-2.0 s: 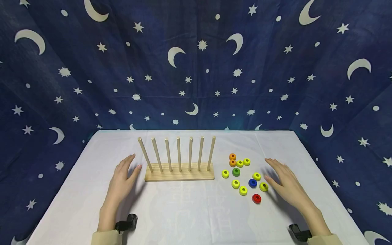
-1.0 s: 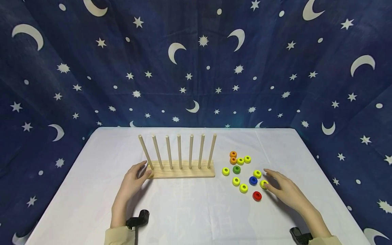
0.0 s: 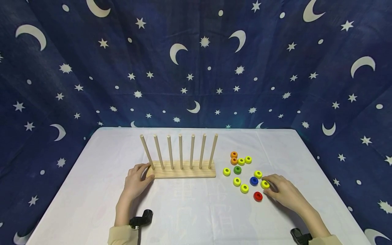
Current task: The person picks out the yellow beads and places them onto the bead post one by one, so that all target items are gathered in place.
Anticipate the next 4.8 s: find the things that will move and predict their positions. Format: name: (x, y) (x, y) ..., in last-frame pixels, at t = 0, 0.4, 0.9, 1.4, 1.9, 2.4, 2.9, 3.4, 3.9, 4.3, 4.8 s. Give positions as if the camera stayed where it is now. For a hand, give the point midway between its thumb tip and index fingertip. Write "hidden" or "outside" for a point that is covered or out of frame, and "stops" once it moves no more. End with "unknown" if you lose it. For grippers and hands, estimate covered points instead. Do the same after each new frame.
yellow bead: (265, 184) (265, 185) (267, 184) (265, 180) (259, 172) (252, 163) (244, 154) (232, 145) (225, 138) (221, 133) (217, 133)
right hand: (265, 186) (266, 187) (268, 187) (266, 182) (259, 174) (253, 165) (245, 156) (233, 148) (224, 140) (221, 136) (217, 135)

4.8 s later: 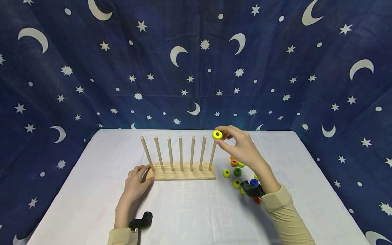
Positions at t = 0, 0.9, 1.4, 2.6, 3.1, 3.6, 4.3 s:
yellow bead: (217, 135) (217, 137) (216, 139) (210, 169) stops
right hand: (217, 136) (217, 138) (217, 139) (229, 149) (241, 158) (253, 166) (260, 174)

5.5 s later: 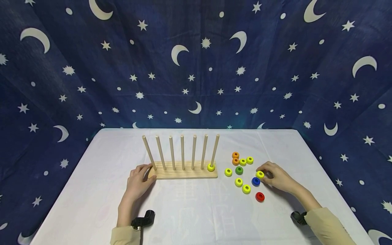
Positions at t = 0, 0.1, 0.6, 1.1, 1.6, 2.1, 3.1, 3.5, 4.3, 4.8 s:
yellow bead: (260, 175) (260, 175) (260, 171) (258, 166) (253, 157) (247, 147) (235, 134) (227, 133) (220, 134) (219, 135)
right hand: (261, 177) (261, 177) (260, 173) (259, 168) (254, 158) (247, 148) (235, 135) (228, 134) (220, 134) (219, 136)

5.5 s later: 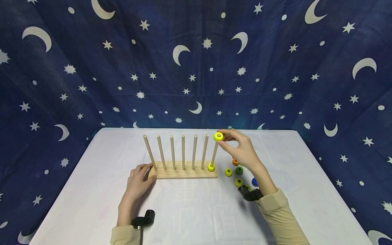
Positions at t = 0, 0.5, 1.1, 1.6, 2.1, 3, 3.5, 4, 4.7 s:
yellow bead: (219, 137) (219, 137) (212, 164) stops
right hand: (219, 137) (220, 138) (222, 142) (226, 153) (234, 165) (244, 182) (246, 186) (246, 189) (246, 191)

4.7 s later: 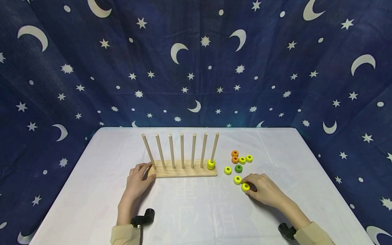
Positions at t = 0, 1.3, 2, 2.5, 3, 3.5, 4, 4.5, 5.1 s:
yellow bead: (246, 187) (239, 177) (231, 166) (228, 157) (226, 147) (223, 138) (220, 133) (219, 133) (218, 134)
right hand: (245, 189) (239, 179) (232, 167) (228, 158) (226, 149) (222, 139) (220, 134) stops

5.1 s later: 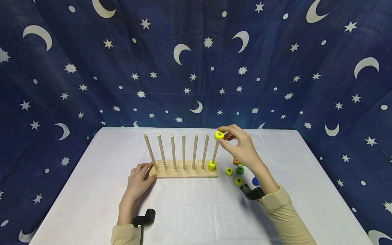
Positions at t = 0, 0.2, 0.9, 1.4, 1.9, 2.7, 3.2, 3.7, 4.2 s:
yellow bead: (219, 135) (220, 136) (213, 161) stops
right hand: (219, 135) (220, 136) (223, 141) (228, 150) (234, 160) (238, 175) (240, 181) stops

